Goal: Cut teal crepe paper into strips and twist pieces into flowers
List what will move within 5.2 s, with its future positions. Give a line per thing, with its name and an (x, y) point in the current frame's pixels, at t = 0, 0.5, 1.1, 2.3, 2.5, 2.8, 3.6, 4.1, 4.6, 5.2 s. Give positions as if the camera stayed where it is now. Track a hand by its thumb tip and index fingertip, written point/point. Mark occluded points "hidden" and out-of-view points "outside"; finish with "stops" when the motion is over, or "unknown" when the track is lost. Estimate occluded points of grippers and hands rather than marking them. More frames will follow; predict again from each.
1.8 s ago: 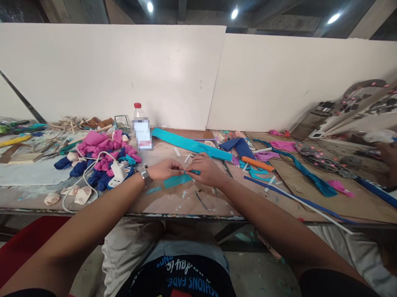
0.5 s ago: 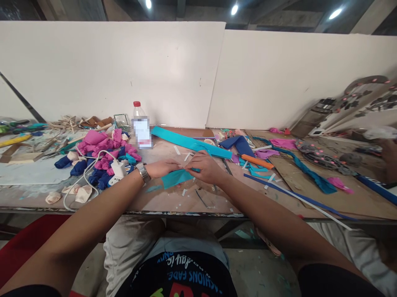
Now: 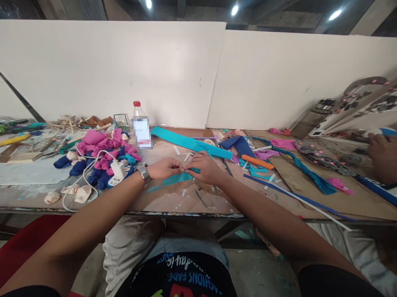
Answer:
thin teal crepe paper strip: (184, 176) (187, 172) (189, 173) (188, 171) stops

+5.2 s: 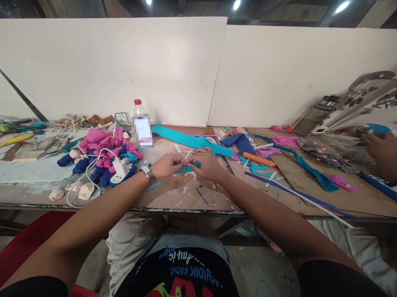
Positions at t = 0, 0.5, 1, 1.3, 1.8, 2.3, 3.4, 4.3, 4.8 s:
thin teal crepe paper strip: (190, 167) (190, 165) (191, 166) (193, 164) (193, 165) (192, 165) (197, 165) stops

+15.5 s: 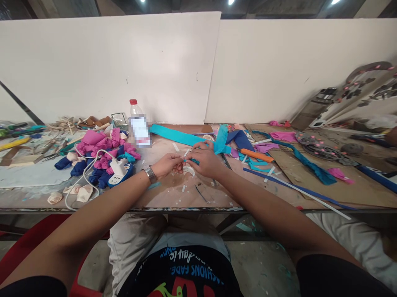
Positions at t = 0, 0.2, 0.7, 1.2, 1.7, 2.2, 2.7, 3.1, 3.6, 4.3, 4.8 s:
left hand: (188, 157)/(184, 165) (188, 159)/(183, 166) (186, 159)/(185, 160) (186, 158)/(185, 159) (188, 155)/(185, 162) (187, 159)/(183, 166) (187, 162)/(182, 166) (189, 162)/(184, 167) (187, 158)/(185, 161) (187, 158)/(188, 157) (185, 155)/(188, 155)

